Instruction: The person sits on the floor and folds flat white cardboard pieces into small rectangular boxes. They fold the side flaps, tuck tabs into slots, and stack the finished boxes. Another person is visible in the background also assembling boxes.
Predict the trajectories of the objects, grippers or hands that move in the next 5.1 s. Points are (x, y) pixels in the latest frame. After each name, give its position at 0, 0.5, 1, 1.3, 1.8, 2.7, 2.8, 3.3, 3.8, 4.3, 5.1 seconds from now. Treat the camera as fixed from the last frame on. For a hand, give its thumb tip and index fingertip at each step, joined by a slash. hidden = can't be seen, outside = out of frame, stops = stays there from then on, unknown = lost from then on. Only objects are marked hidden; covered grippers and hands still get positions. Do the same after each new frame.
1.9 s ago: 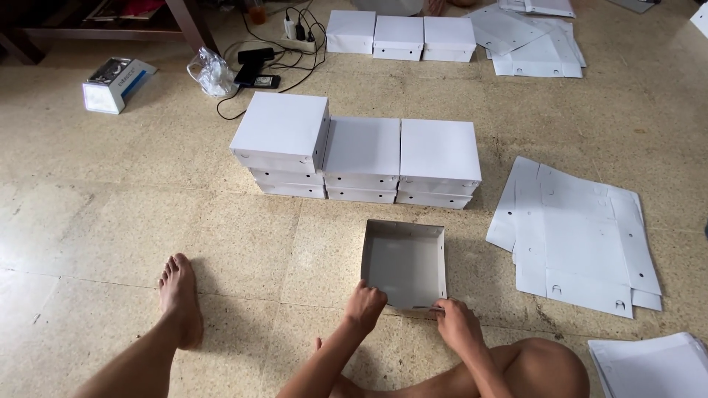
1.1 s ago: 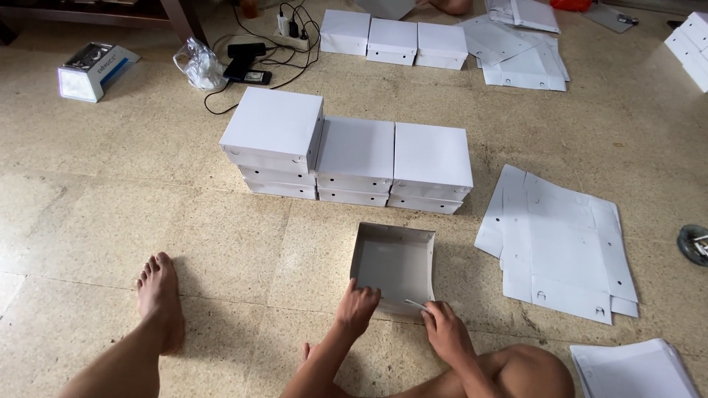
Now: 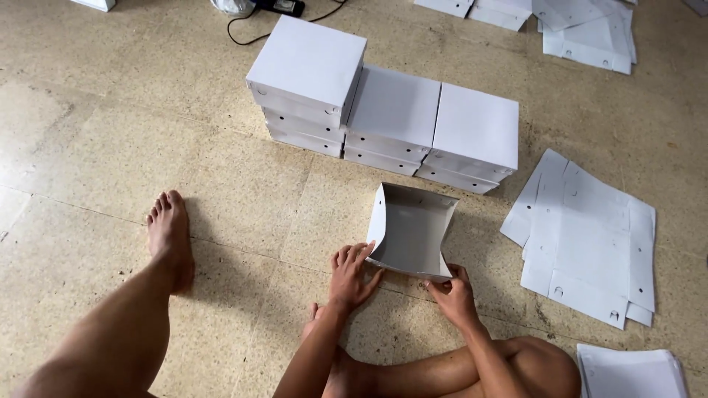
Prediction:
open white cardboard box with gray interior: (412, 232) (413, 229) (413, 228) (414, 228) (413, 228) (400, 232) (405, 233) (410, 239) (409, 250) (409, 251) (415, 239)
left hand: (383, 272)/(375, 242) (377, 268)/(369, 236) (377, 266)/(370, 237) (377, 264)/(367, 239) (373, 263)/(371, 242) (368, 245)/(351, 233) (368, 246)/(358, 233) (364, 262)/(365, 224) (362, 270)/(367, 269) (364, 269)/(370, 267) (385, 252)/(368, 229)
right hand: (425, 282)/(438, 269) (430, 279)/(439, 265) (425, 279)/(438, 268) (422, 276)/(445, 254) (422, 277)/(441, 250) (436, 288)/(438, 280) (433, 284)/(464, 260) (444, 270)/(442, 283) (440, 288)/(447, 298) (444, 287)/(441, 296) (445, 280)/(448, 266)

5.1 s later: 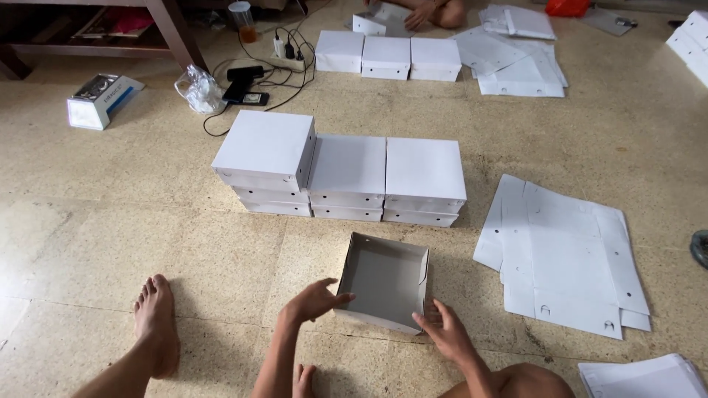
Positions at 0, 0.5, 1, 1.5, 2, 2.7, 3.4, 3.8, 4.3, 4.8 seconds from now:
open white cardboard box with gray interior: (384, 282) (389, 270) (382, 272) (380, 273) (376, 271) (377, 265) (384, 278) (384, 278) (383, 278) (371, 289)
left hand: (353, 300)/(339, 280) (355, 306)/(350, 289) (349, 315)/(346, 286) (349, 315)/(344, 289) (344, 309)/(335, 287) (329, 297)/(319, 300) (359, 323)/(348, 291) (355, 318)/(350, 295) (355, 319)/(350, 297) (328, 304)/(329, 302)
right hand: (419, 319)/(425, 304) (409, 317)/(418, 303) (405, 319)/(413, 305) (403, 317)/(414, 305) (402, 318)/(411, 303) (424, 331)/(433, 306) (409, 321)/(427, 292) (409, 322)/(420, 303) (411, 321)/(421, 300) (424, 329)/(428, 319)

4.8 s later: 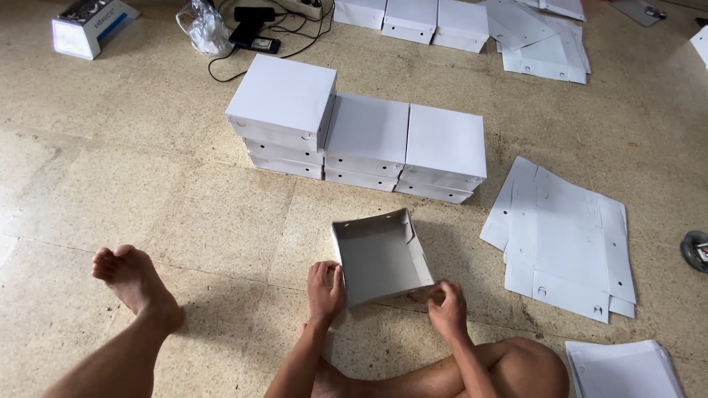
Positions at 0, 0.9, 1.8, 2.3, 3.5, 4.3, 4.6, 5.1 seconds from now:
open white cardboard box with gray interior: (381, 258) (394, 250) (393, 253) (390, 247) (399, 252) (400, 254) (394, 255) (353, 247)
left hand: (339, 268)/(338, 267) (362, 285)/(358, 263) (365, 292)/(355, 261) (359, 281)/(345, 265) (367, 287)/(367, 272) (377, 302)/(364, 270) (366, 295)/(359, 274) (390, 323)/(390, 314)
right hand: (429, 300)/(433, 291) (418, 289)/(429, 271) (415, 292)/(426, 270) (420, 293)/(431, 269) (426, 289)/(433, 275) (421, 294)/(439, 265) (418, 293)/(430, 269) (392, 289)/(398, 280)

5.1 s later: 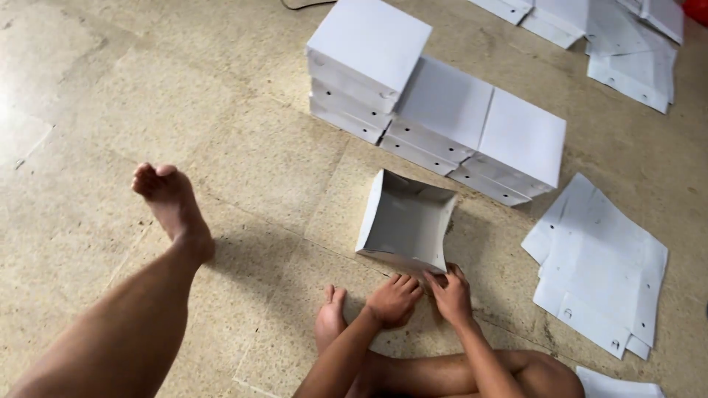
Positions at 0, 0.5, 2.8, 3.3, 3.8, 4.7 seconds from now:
open white cardboard box with gray interior: (406, 222) (363, 178) stops
flat square white-and-gray cardboard lid sheet: (611, 388) (611, 388) (611, 388) (611, 388) (611, 388) outside
left hand: (415, 303)/(415, 295) (414, 293)/(413, 280) (438, 290)/(427, 259) (406, 233)/(394, 204) (481, 279)/(480, 268) outside
right hand: (425, 271)/(431, 264) (409, 259)/(411, 250) unknown

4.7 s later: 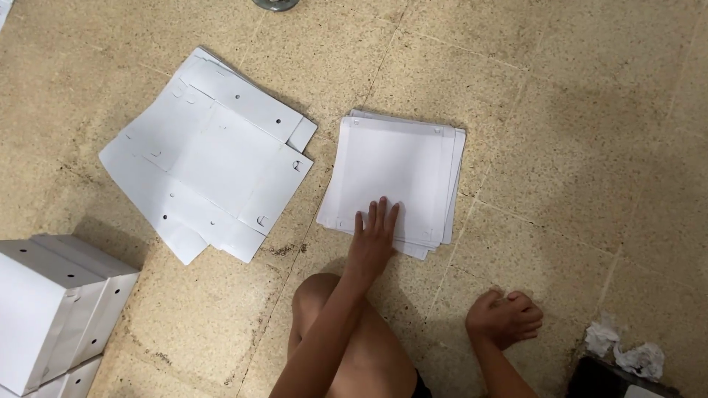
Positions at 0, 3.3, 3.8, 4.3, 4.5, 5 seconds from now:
flat square white-and-gray cardboard lid sheet: (392, 182) outside outside outside outside (194, 389)
left hand: (390, 248)/(395, 205) outside (207, 396)/outside outside outside (231, 397)/(201, 380)

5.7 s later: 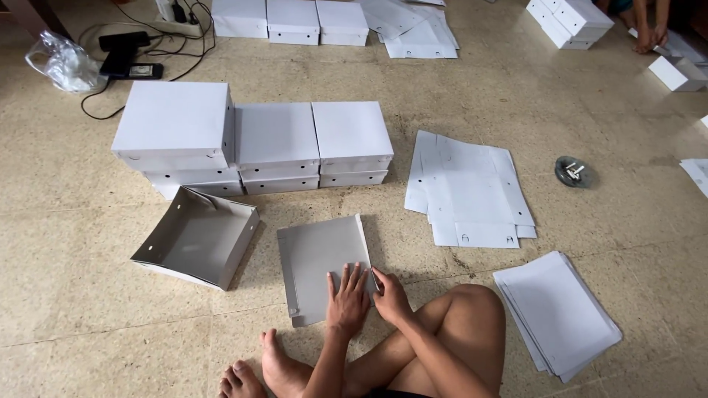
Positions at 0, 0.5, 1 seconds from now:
right hand: (375, 291)/(372, 266) (361, 296)/(371, 286) (369, 265)/(371, 251)

